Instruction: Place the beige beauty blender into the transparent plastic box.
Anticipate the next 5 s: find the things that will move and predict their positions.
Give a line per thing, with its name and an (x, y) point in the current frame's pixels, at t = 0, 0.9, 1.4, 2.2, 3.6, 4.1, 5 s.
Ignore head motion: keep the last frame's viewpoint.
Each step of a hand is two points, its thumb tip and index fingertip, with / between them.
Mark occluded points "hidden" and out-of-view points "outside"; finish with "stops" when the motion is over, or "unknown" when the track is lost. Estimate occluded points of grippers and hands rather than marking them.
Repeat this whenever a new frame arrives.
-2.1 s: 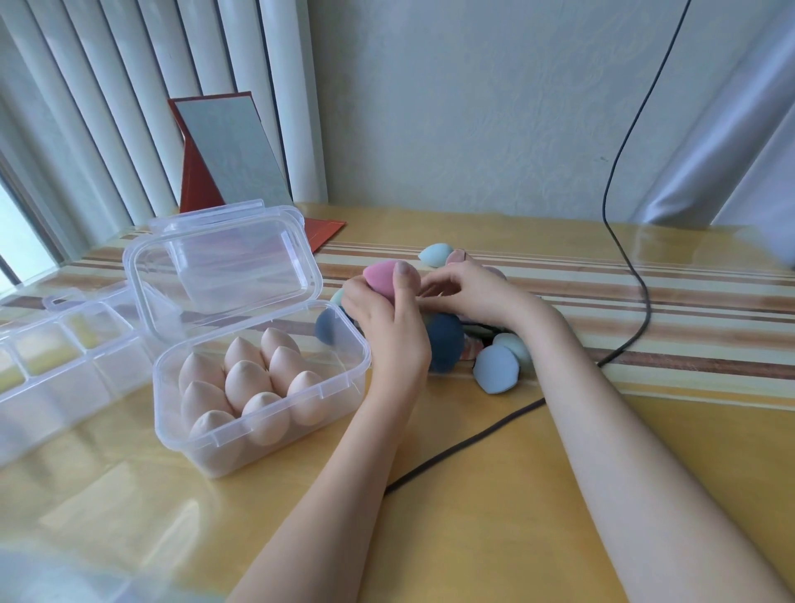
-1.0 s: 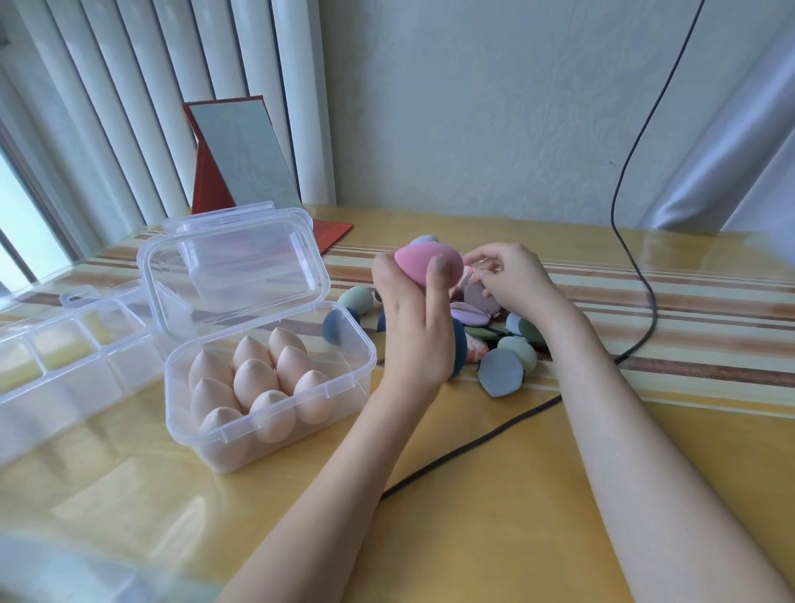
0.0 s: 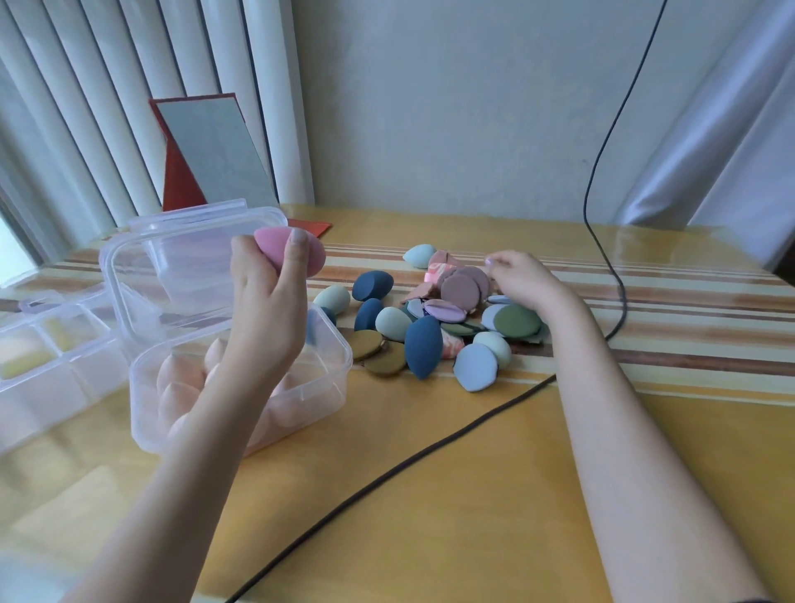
pink beauty blender: (289, 250) (281, 246) (215, 269) (267, 309) (265, 312) (281, 307) (305, 342)
lavender-grey beauty blender: hidden hidden hidden (229, 306) (201, 372) stops
beige beauty blender: hidden (417, 252) (272, 347) (230, 350) stops
left hand: (297, 223)/(284, 246) (267, 218)/(284, 234) (211, 241)/(235, 263) (269, 283)/(289, 312) (271, 301)/(272, 319) (302, 334)/(276, 307) (294, 337)/(297, 335)
right hand: (490, 260)/(481, 259) (419, 267)/(411, 238) (300, 326)/(283, 322) (292, 316)/(290, 297) (289, 338)/(274, 302) (282, 328)/(277, 305) (317, 327)/(295, 327)

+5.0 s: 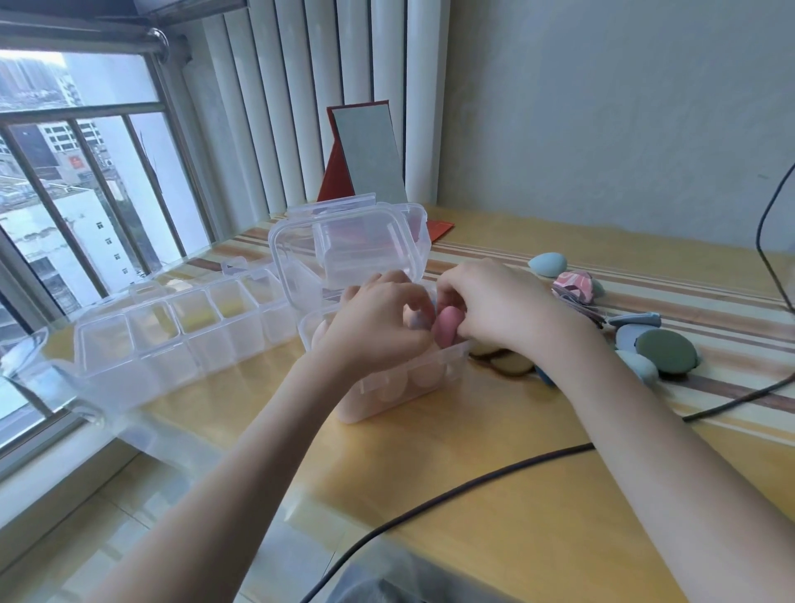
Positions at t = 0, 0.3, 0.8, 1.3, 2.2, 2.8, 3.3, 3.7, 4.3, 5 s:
pink beauty blender: (448, 327) (449, 324) (447, 337) (451, 360) (449, 348) stops
clear lidded plastic box of beige blenders: (389, 367) (389, 367) (389, 367) (389, 367) (389, 367) (389, 367) (389, 367) (389, 367) (388, 357) (386, 347)
left hand: (439, 320)/(438, 320) (450, 342)/(429, 338) (420, 348)/(413, 339) (440, 350)/(433, 334) (427, 343)/(441, 326) (374, 308)/(398, 298) (372, 306)/(399, 303) (326, 282)/(350, 264) (276, 273)/(297, 262) (361, 337)/(350, 322)
right hand: (458, 315)/(439, 312) (462, 325)/(443, 316) (464, 329)/(453, 336) (436, 342)/(449, 349) (434, 322)/(438, 323) (417, 318)/(424, 310) (437, 288)/(421, 297) (443, 299)/(419, 318) (449, 222)/(418, 231) (416, 309)/(421, 298)

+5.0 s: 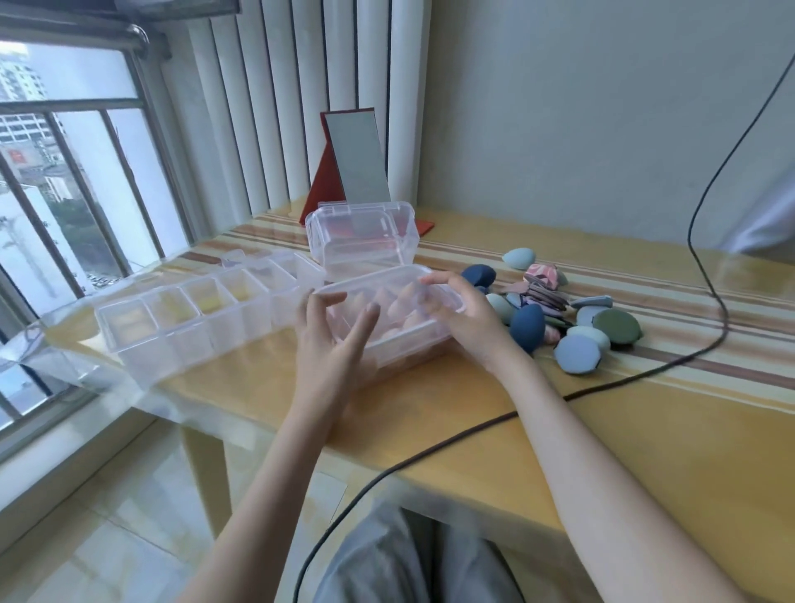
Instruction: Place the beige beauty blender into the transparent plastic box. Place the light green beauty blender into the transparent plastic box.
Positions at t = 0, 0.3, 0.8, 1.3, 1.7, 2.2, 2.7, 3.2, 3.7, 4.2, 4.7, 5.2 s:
pink beauty blender: (445, 318) (445, 318) (554, 276) (671, 231) hidden hidden hidden hidden hidden hidden (697, 304) (697, 304)
lavender-grey beauty blender: (426, 307) (426, 307) (535, 294) (633, 283) (703, 276) (704, 273) hidden hidden hidden hidden hidden hidden
beige beauty blender: (412, 295) (412, 295) (514, 254) (624, 210) hidden hidden hidden hidden hidden hidden hidden hidden
clear lidded plastic box of beige blenders: (388, 323) (397, 325) (398, 321) (594, 226) (670, 283) (661, 283) stops
clear plastic box with hinged lid: (363, 237) (363, 237) (363, 237) (363, 237) (363, 237) (363, 237) (363, 237) (353, 234) (349, 265) (359, 317) (377, 301) (377, 301)
light green beauty blender: hidden (445, 282) (445, 282) (445, 282) (445, 282) (445, 282) (445, 282) (445, 282) (445, 282) (445, 282) (445, 282) (455, 255)
light green beauty blender: (499, 307) (499, 307) (499, 307) (499, 307) (499, 307) (499, 307) (499, 307) (499, 307) (499, 307) (499, 307) (497, 297) (496, 288)
left hand: (372, 310)/(356, 301) (409, 362)/(361, 304) (401, 353)/(350, 285) (597, 257)/(543, 203) (667, 293)/(630, 241) (614, 251)/(605, 220) (335, 271)/(338, 263) (283, 296)/(274, 272) (272, 279)/(254, 258) (367, 292)/(353, 262) (439, 278)/(443, 276) (467, 270)/(433, 281)
right hand: (414, 289)/(416, 282) (435, 336)/(435, 292) (442, 307)/(437, 286) (689, 216)/(676, 205) (736, 279)/(736, 275) (725, 283)/(751, 266) (456, 240)/(446, 237) (354, 262)/(358, 190) (370, 306)/(393, 254) (352, 337)/(359, 322) (464, 295)/(479, 265) (472, 278)/(489, 260)

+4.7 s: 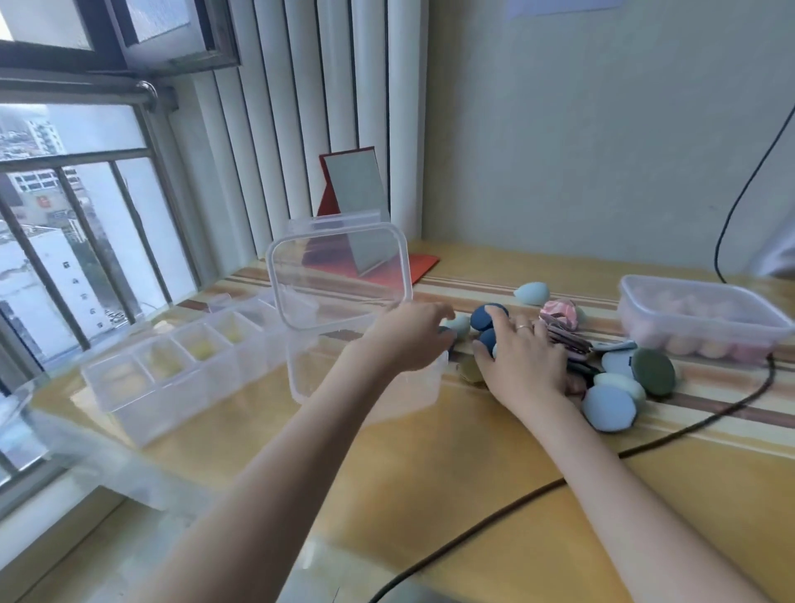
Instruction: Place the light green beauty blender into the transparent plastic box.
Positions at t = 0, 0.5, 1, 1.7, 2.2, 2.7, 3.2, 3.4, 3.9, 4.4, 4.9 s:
light green beauty blender: (456, 324) (464, 298) (475, 265) (493, 285) (489, 290) (438, 240) (296, 289) (291, 309) (315, 315) stops
light green beauty blender: (512, 342) (510, 332) (501, 302) hidden hidden hidden (320, 313) (322, 328) (336, 337) stops
light green beauty blender: (532, 293) (532, 293) (532, 293) (532, 293) (521, 299) (494, 240) (351, 368) (333, 360) (338, 370) stops
left hand: (447, 325)/(452, 321) (477, 312)/(441, 324) (474, 254)/(469, 247) (504, 293)/(491, 272) (500, 296)/(486, 277) (459, 236)/(431, 224) (312, 271)/(294, 279) (305, 295)/(291, 295) (327, 308)/(312, 299) stops
right hand: (475, 340)/(490, 307) (483, 322)/(500, 301) (492, 289)/(512, 280) (558, 270)/(540, 262) (538, 308)/(520, 289) (486, 233)/(494, 230) (351, 371)/(338, 351) (334, 357)/(326, 341) (328, 354)/(336, 336) (334, 362)/(335, 356) (343, 369)/(342, 356)

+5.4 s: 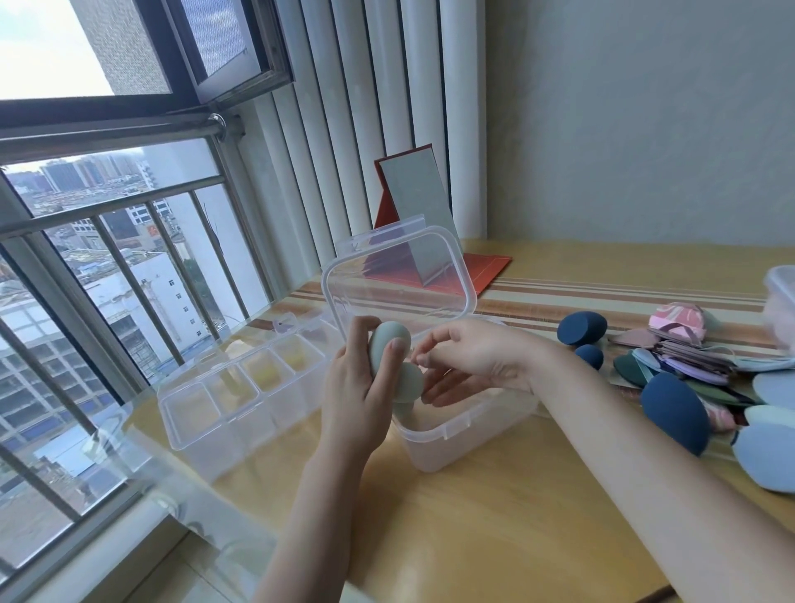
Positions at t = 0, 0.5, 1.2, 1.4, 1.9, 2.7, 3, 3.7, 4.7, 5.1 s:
light green beauty blender: (389, 346) (384, 343) (382, 345) (389, 349) (405, 358) (436, 348) (435, 376) (421, 431) stops
light green beauty blender: (407, 382) (425, 389) (404, 410) stops
left hand: (398, 339)/(392, 345) (391, 335)/(384, 339) (388, 336)/(380, 335) (394, 339)/(391, 340) (407, 341)/(417, 349) (404, 344)/(408, 336) (400, 343)/(406, 338) (400, 341)/(411, 345) (385, 339)/(396, 354) (376, 337)/(391, 352)
right hand: (416, 358)/(410, 365) (432, 396)/(399, 379) (418, 425)/(409, 392) (419, 419)/(409, 396) (423, 393)/(400, 347) (424, 363)/(412, 350) (433, 389)/(411, 370) (439, 425)/(406, 426) (413, 409)/(411, 388) (410, 377)/(416, 389)

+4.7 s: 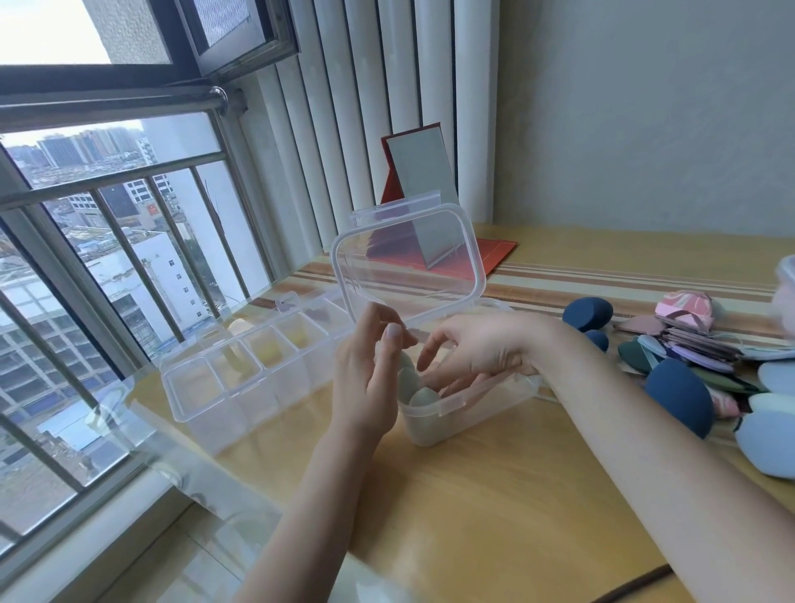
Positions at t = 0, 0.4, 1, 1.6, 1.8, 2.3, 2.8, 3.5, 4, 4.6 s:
light green beauty blender: (773, 404) (773, 404) (773, 404) (773, 404) (773, 404) (773, 404) (773, 404) (685, 325) (630, 295) (620, 304)
light green beauty blender: hidden hidden hidden hidden hidden (746, 307) (746, 307) (746, 307) (703, 292) (670, 289)
left hand: (391, 316)/(401, 333) (382, 315)/(396, 331) (363, 311)/(387, 329) (576, 322)/(571, 316) (764, 426)/(733, 403) (656, 350)/(654, 322) (671, 344)/(664, 335) (713, 340)/(712, 293) (653, 304)/(678, 270) (687, 304)/(658, 281)
right hand: (417, 389)/(414, 369) (414, 357)/(419, 369) (419, 352)/(409, 357) (621, 302)/(604, 299) (730, 310)/(699, 309) (741, 343)/(725, 332) (757, 313)/(747, 348) outside/(781, 292) (718, 310)/(702, 267) (672, 272)/(676, 281)

